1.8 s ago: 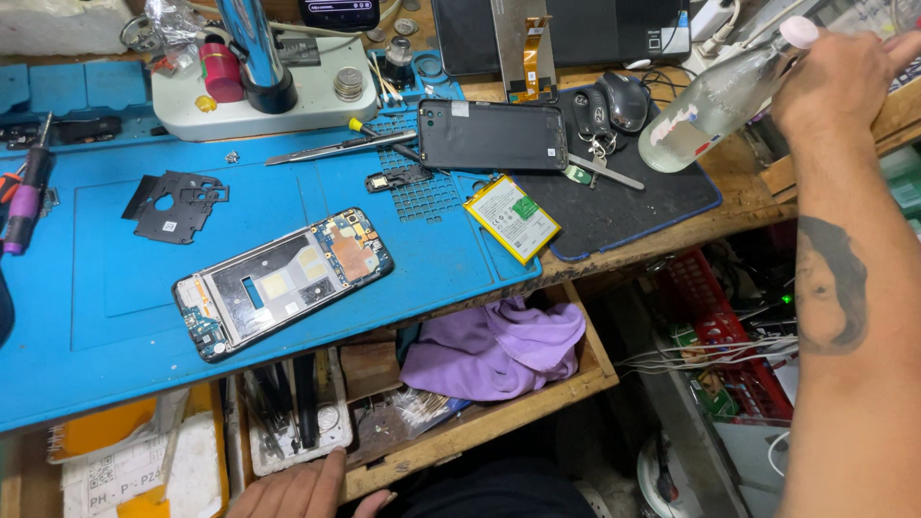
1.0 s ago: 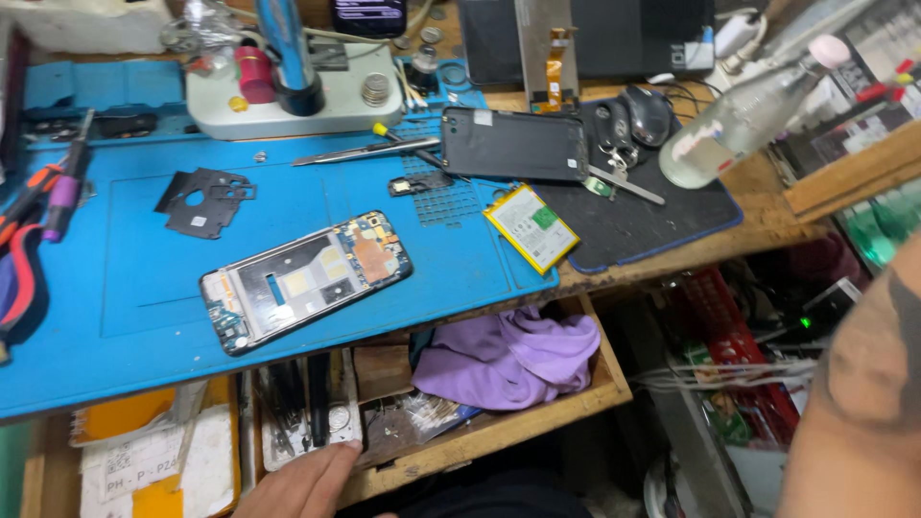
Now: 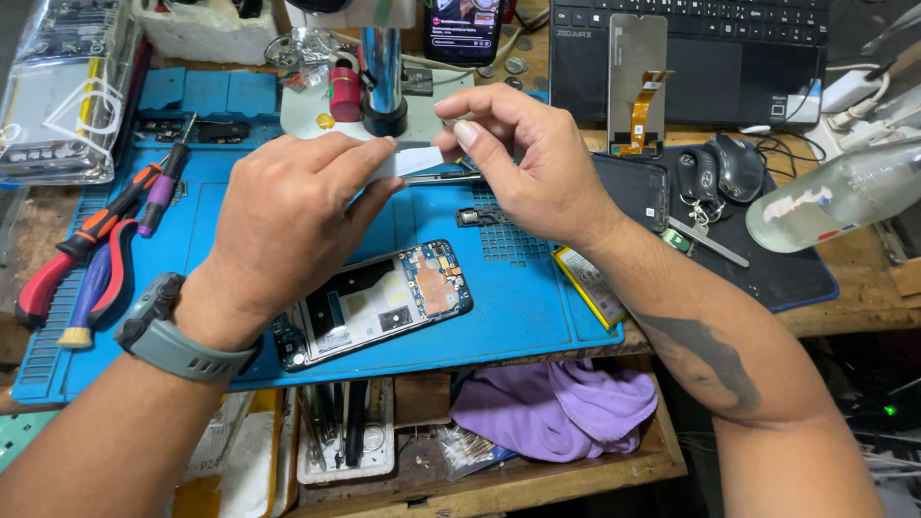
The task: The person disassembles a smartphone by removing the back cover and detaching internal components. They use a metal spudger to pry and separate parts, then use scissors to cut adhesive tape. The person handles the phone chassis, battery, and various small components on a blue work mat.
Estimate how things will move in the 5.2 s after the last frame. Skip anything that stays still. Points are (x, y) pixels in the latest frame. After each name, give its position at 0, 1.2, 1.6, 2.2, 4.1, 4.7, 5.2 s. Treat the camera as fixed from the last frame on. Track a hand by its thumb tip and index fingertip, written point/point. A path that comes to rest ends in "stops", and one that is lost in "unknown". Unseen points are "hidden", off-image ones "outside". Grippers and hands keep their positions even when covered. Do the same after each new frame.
translucent white tape strip: (409, 161) hidden hidden (375, 179) hidden hidden hidden
bubble wrap sleeve: hidden hidden hidden (651, 61) (649, 133) stops
purple cloth: (554, 409) (554, 409) (554, 409) (554, 409) (554, 409) (505, 404) (517, 403)
left hand: (395, 186)/(388, 151) (357, 182)/(359, 173) (361, 187)/(367, 178) (377, 189)/(376, 192) unknown
right hand: (461, 133)/(442, 110) outside unknown

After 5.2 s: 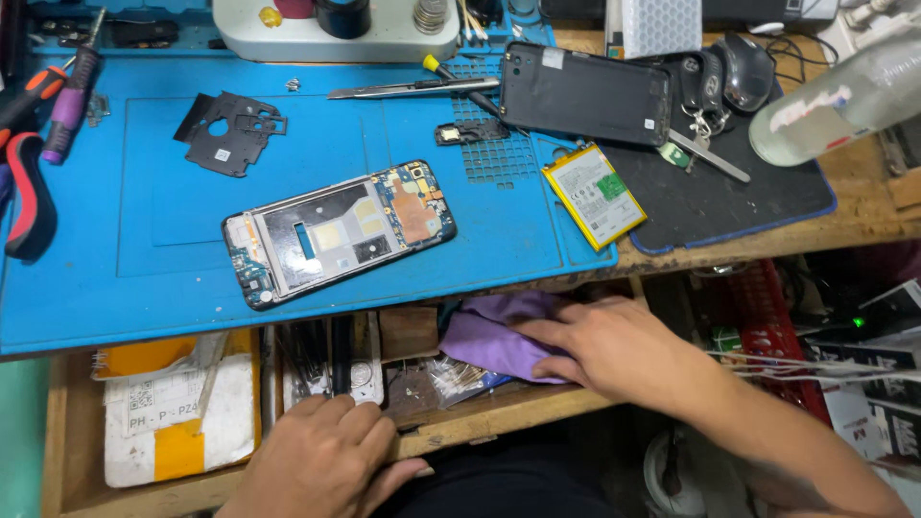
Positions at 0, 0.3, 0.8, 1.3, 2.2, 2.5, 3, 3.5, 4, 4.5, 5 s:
translucent white tape strip: hidden hidden hidden hidden hidden hidden hidden hidden (409, 73) (426, 296) (409, 338)
purple cloth: (507, 334) (568, 329) (682, 314) (525, 355) (534, 340) (574, 317) stops
yellow-handled scissors: hidden hidden hidden hidden hidden (481, 449) (538, 242) outside (551, 87) (543, 309) (487, 362)
left hand: (418, 474)/(366, 449) (425, 502)/(375, 480) (200, 498)/(222, 500) (321, 381)/(313, 364) (357, 357)/(361, 349) (467, 453)/(468, 431) (476, 322)/(484, 312) (376, 8)/(401, 18) (410, 80)/(427, 71) (441, 303)/(461, 274) (425, 330)/(433, 334)
right hand: (548, 362)/(530, 324) (605, 340)/(599, 313) (735, 333)/(761, 317) (519, 432)/(498, 383) (496, 433)/(483, 398) (526, 467)/(488, 404) (557, 239)/(508, 264) outside/(517, 27) (535, 152)/(516, 104) (543, 362)/(529, 280) (494, 421)/(480, 357)

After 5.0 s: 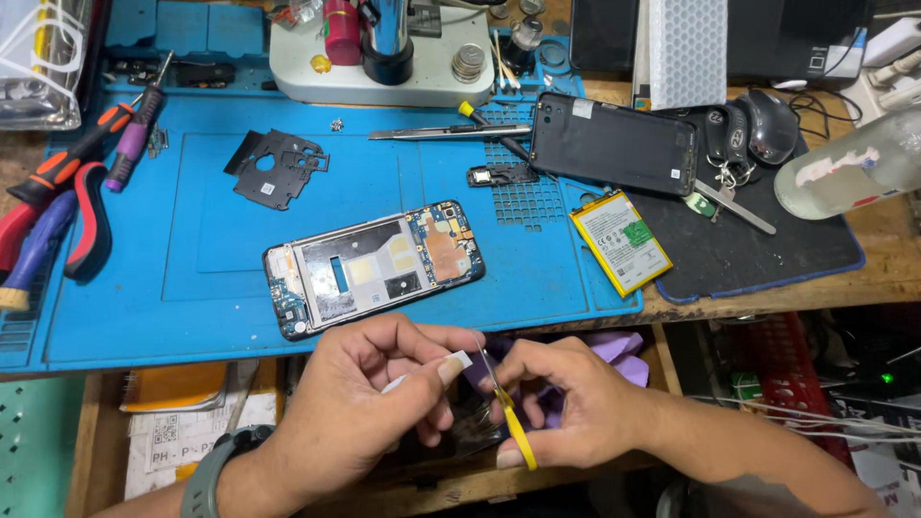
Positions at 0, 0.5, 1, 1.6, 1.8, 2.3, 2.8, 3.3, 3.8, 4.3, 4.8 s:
translucent white tape strip: (429, 373) (463, 377) (459, 370) (460, 374) (456, 375) (453, 382) (452, 382) hidden hidden hidden hidden
yellow-handled scissors: (504, 400) (492, 410) (493, 410) (494, 412) (487, 409) (491, 419) stops
left hand: (445, 366)/(453, 370) (451, 379)/(454, 388) (451, 364)/(455, 381) (452, 370)/(451, 385) (448, 373)/(445, 388) (443, 377)/(440, 390) stops
right hand: (508, 463)/(497, 394) (510, 479)/(493, 418) (514, 476)/(500, 416) (507, 476)/(494, 412) (497, 475)/(491, 409) (504, 481)/(497, 421) stops

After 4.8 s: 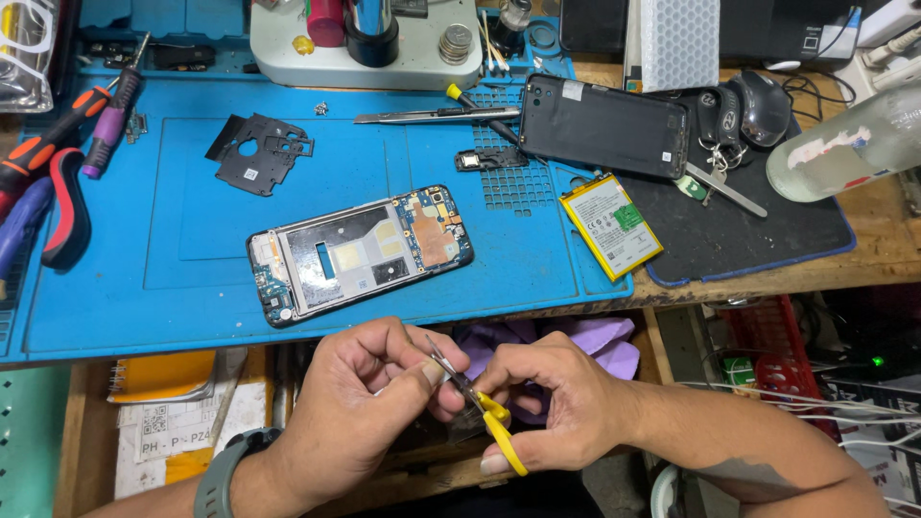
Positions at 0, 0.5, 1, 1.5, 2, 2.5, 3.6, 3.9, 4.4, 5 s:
translucent white tape strip: hidden hidden hidden hidden (439, 368) (440, 370) (412, 364) (415, 331) (402, 268) (383, 179)
yellow-handled scissors: (481, 403) (482, 403) (482, 404) (483, 404) (490, 395) (526, 381) (527, 391) (547, 393) (649, 231) (649, 235)
left hand: (433, 367)/(430, 380) (433, 367)/(431, 379) (433, 365)/(430, 378) (433, 365)/(430, 379) (433, 359)/(429, 376) (430, 358)/(426, 376) (431, 353)/(458, 339) (391, 331)/(419, 310) (379, 162)/(377, 143) (352, 161)/(372, 143)
right hand: (495, 467)/(487, 405) (495, 465)/(489, 410) (493, 463)/(490, 412) (493, 459)/(490, 413) (507, 444)/(491, 413) (573, 398)/(510, 406) (570, 417)/(512, 415) (595, 431)/(527, 409) (670, 258)/(690, 231) (687, 253)/(688, 234)

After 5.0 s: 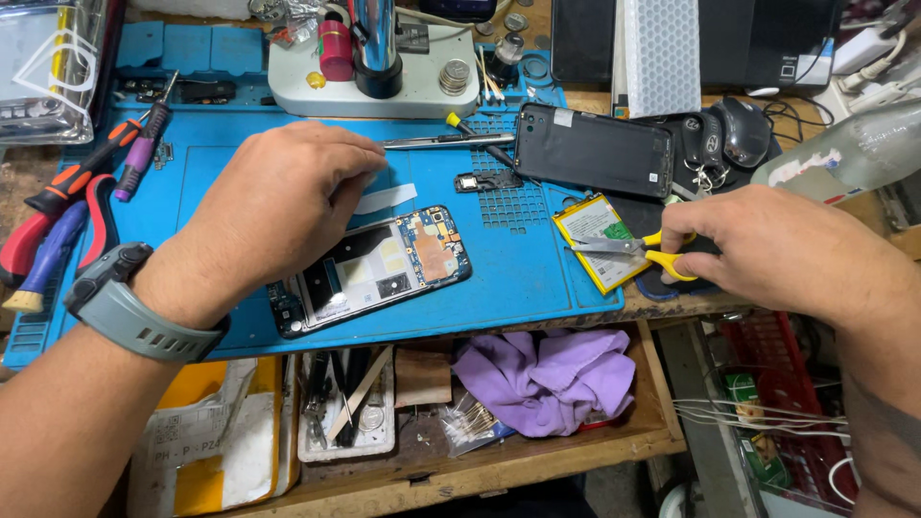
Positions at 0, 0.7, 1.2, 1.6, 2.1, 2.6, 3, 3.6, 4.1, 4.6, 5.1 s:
left hand: (359, 182)/(377, 166) (387, 217)/(388, 201) (420, 309)/(423, 295) (443, 334)/(438, 321) (446, 327)/(444, 314) (437, 307)/(432, 275) (435, 311)/(433, 288) (434, 318)/(433, 297) (440, 331)/(438, 311) (431, 317)/(425, 301) (407, 237)/(419, 239)
right hand: (679, 267)/(680, 250) (666, 262)/(665, 244) (530, 308)/(535, 267) (453, 315)/(454, 294) (462, 312)/(464, 297) (460, 299)/(462, 282) (454, 307)/(458, 290) (463, 309)/(464, 294) (465, 321)/(465, 304) (530, 287)/(531, 260) (668, 268)/(651, 230)

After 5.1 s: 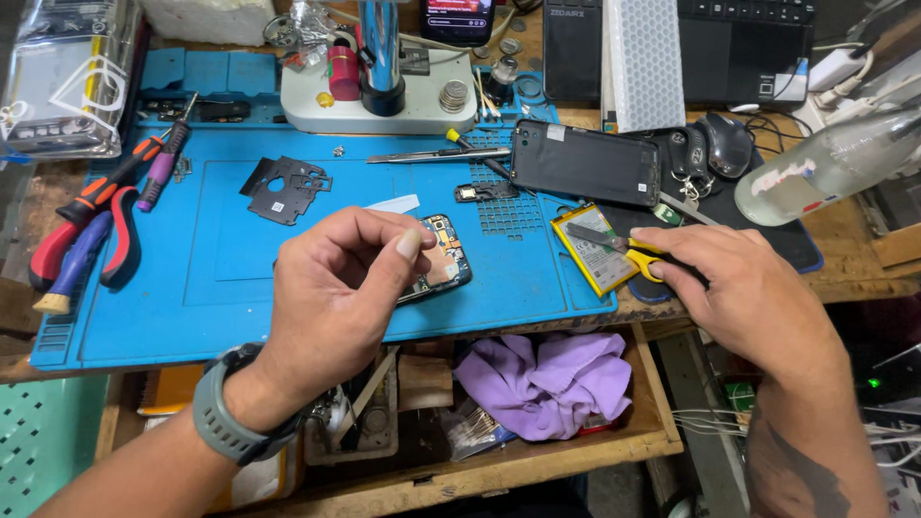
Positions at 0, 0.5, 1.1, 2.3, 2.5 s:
yellow-handled scissors: (629, 249) (696, 209) (478, 370) (458, 366) (459, 367)
left hand: (410, 243)/(421, 245) (416, 267)/(432, 271) (416, 310)/(432, 313) (419, 319)/(427, 325) (417, 319)/(427, 327)
right hand: (660, 273)/(642, 237) (691, 245)/(702, 201) (485, 424)/(472, 373) (456, 422)/(464, 379) (457, 423)/(465, 380)

